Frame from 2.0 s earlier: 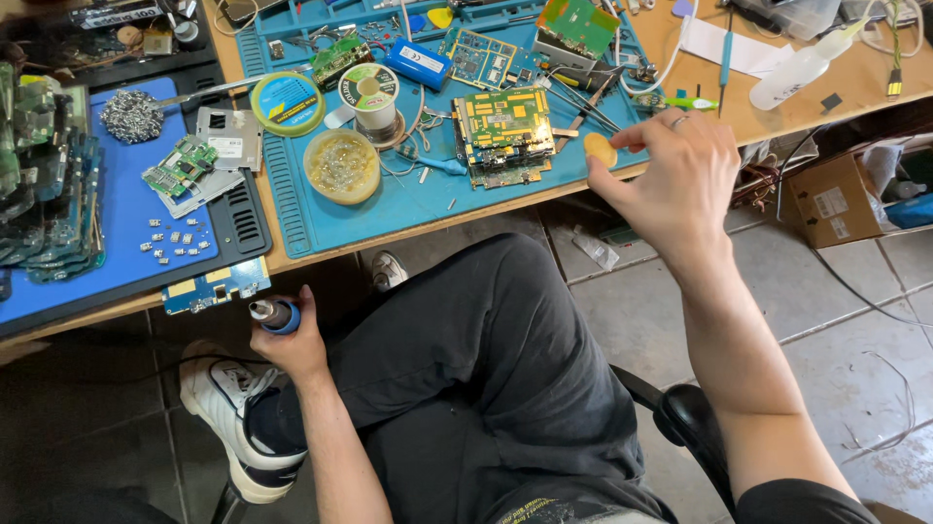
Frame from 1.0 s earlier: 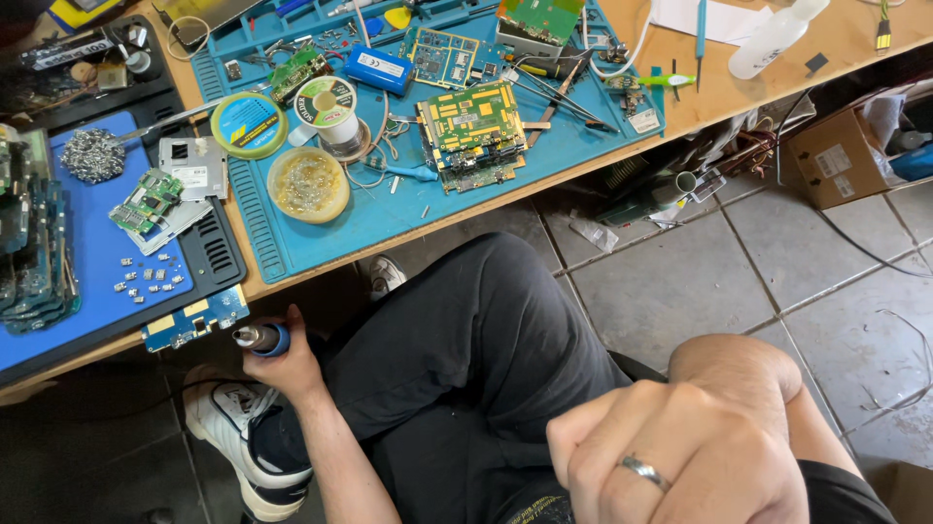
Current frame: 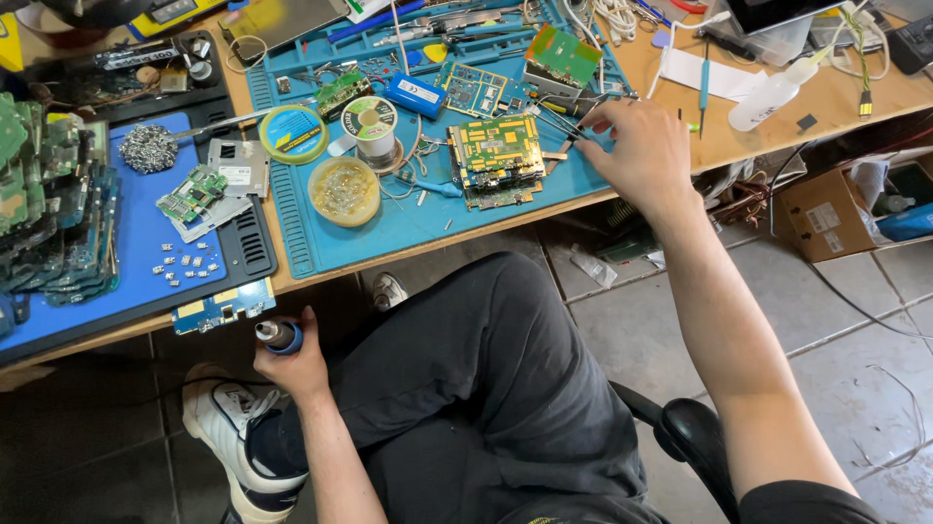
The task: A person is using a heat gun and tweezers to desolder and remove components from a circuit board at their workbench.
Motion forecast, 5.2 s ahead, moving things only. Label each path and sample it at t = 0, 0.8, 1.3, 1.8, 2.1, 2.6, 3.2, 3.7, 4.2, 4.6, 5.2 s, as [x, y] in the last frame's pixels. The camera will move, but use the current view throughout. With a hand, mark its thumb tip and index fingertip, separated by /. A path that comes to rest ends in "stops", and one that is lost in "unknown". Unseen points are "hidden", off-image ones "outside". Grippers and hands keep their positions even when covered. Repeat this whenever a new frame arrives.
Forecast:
blue-handled heat gun: [280, 335] [288, 327] [301, 323] stops
long metal tweezers: [563, 122] [632, 80] [559, 126] [461, 187] [352, 239] [352, 270] [340, 232] [335, 265] [353, 254] stops
right hand: [580, 144]/[586, 130] [638, 96]/[646, 83] unknown

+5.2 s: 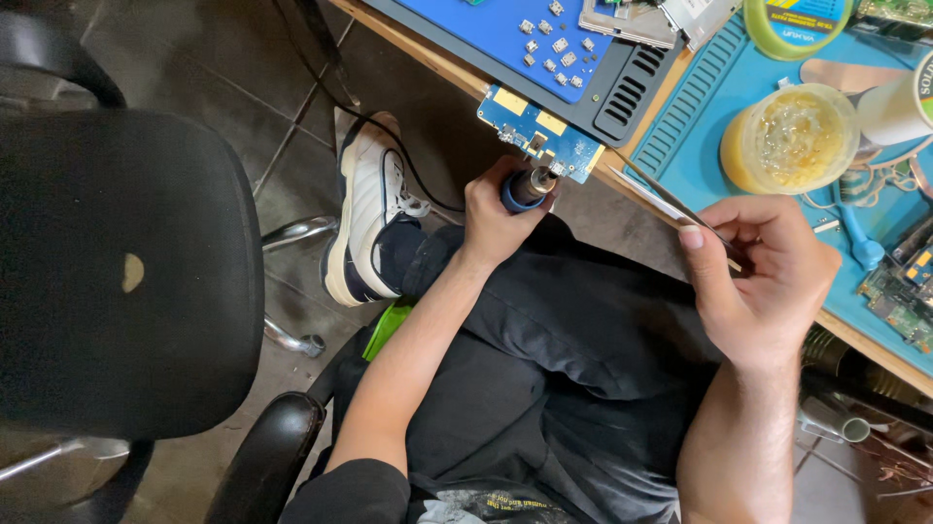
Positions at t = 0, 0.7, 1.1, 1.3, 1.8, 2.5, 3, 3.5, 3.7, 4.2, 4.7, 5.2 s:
long metal tweezers: [679, 213] [677, 202] [678, 204] [671, 208] [669, 216] [671, 210] [668, 211] [652, 214] stops
right hand: [691, 220]/[708, 227] [703, 220]/[712, 218] [698, 217]/[708, 217] [693, 220]/[703, 219] [689, 225]/[698, 232] [697, 223]/[702, 222] [693, 222]/[699, 223] [678, 224]/[683, 228] [675, 220]/[679, 225] stops

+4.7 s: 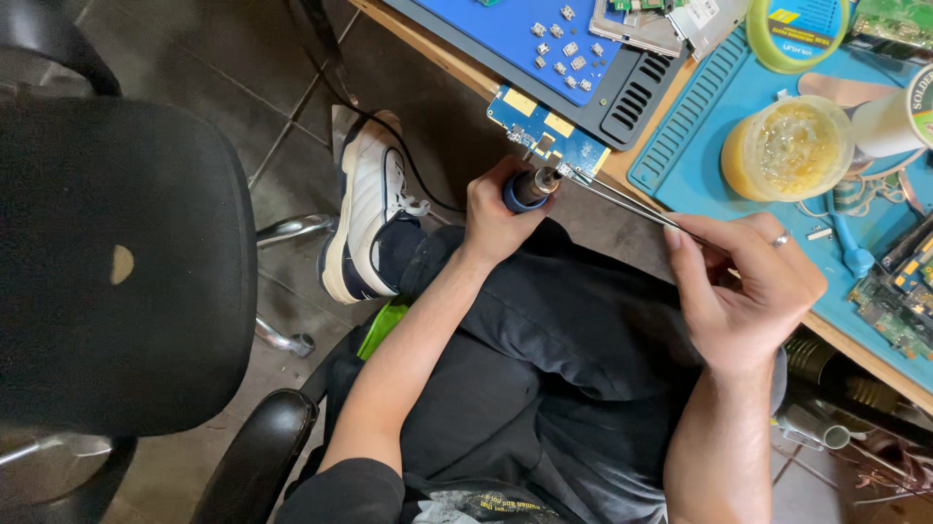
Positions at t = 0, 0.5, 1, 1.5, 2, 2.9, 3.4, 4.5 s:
blue-handled heat gun: [531, 189] [530, 188] [529, 188] [524, 186] [517, 181] [517, 178] [510, 177] [484, 167]
long metal tweezers: [650, 213] [651, 213] [659, 210] [675, 193] [668, 91] [626, 61] [674, 119] [616, 225]
small silver USB connector: [564, 170] [564, 169] [575, 163] [597, 131] [598, 14] [549, 1] stops
left hand: [558, 190]/[533, 185] [559, 190]/[534, 182] [556, 189]/[533, 181] [550, 185]/[526, 181] [546, 178]/[523, 171] [546, 184]/[524, 169] [538, 176]/[516, 170] [524, 160]/[502, 164]
right hand: [676, 220]/[678, 225] [676, 220]/[678, 224] [686, 219]/[689, 224] [702, 206]/[700, 209] [695, 114]/[694, 115] [642, 74]/[641, 64] [699, 151]/[704, 148] [656, 249]/[650, 268]

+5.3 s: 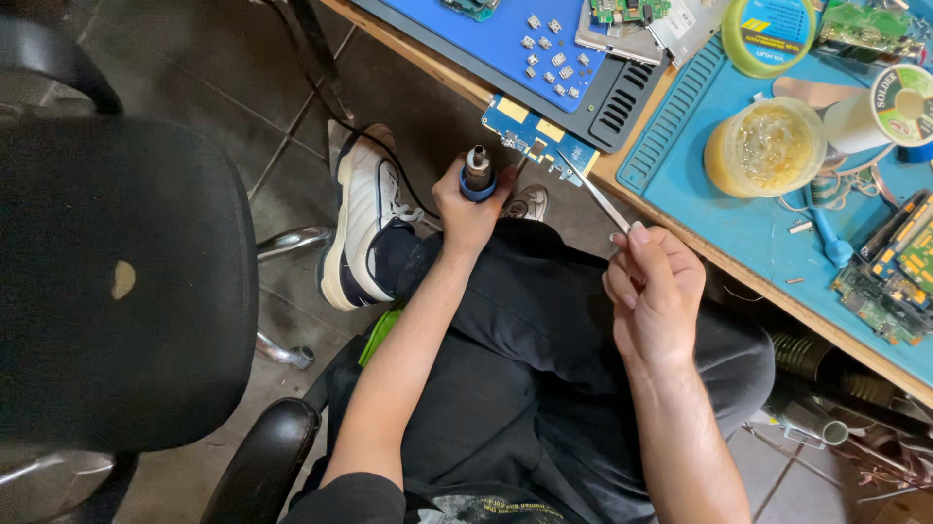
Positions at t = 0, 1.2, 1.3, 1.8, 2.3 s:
blue-handled heat gun: [477, 176] [461, 173] [444, 174] [327, 140] outside
long metal tweezers: [605, 205] [576, 211] [583, 204] [594, 213] [570, 229]
left hand: [513, 169]/[493, 175] [499, 162]/[480, 174] [487, 162]/[470, 177] [406, 77]/[380, 137] unknown
right hand: [635, 229]/[620, 247] [612, 229]/[601, 244] [612, 230]/[600, 244] [603, 254]/[588, 253] [579, 275]/[570, 278]

